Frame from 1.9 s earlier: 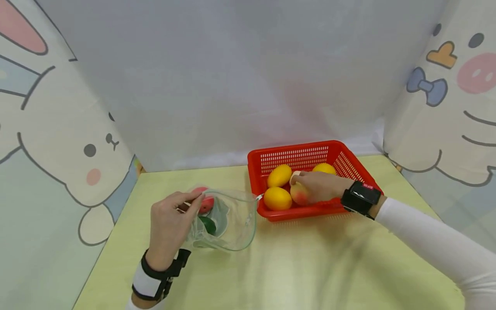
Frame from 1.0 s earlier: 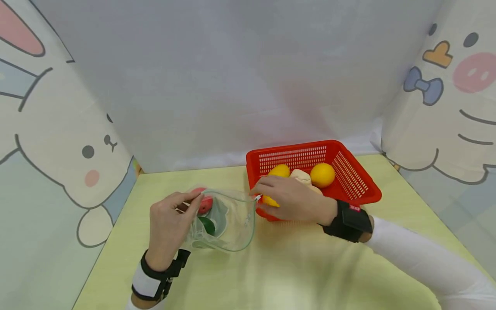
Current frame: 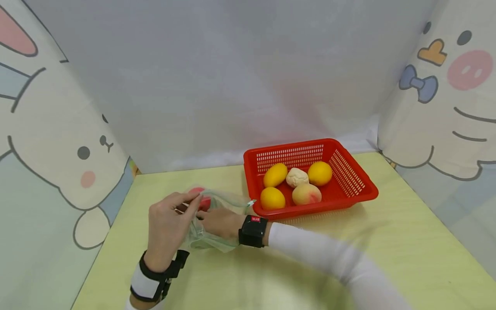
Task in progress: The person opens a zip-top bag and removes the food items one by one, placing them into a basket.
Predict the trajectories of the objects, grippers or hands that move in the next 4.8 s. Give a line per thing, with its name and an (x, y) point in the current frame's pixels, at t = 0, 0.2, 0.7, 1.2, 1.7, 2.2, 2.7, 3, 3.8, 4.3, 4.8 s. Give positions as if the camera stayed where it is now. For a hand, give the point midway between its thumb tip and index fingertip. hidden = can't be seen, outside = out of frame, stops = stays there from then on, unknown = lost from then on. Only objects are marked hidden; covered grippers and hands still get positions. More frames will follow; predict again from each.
green lime: hidden hidden hidden (216, 233) (261, 220) (303, 182) (329, 178) (333, 184) (334, 186) stops
right hand: (202, 227) (202, 227) (213, 234) (219, 236) (255, 228) (299, 190) (329, 185) (332, 191) (289, 191) (223, 229) (202, 211)

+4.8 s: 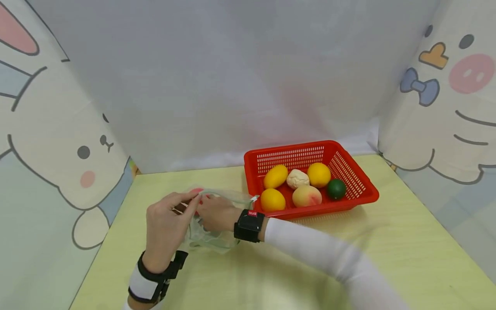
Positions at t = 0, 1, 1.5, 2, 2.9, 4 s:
clear zip-top bag: (215, 222) (207, 215) (206, 215) (211, 214) (215, 213) (215, 213)
red apple: (199, 197) hidden hidden (201, 214) (280, 191) (284, 187)

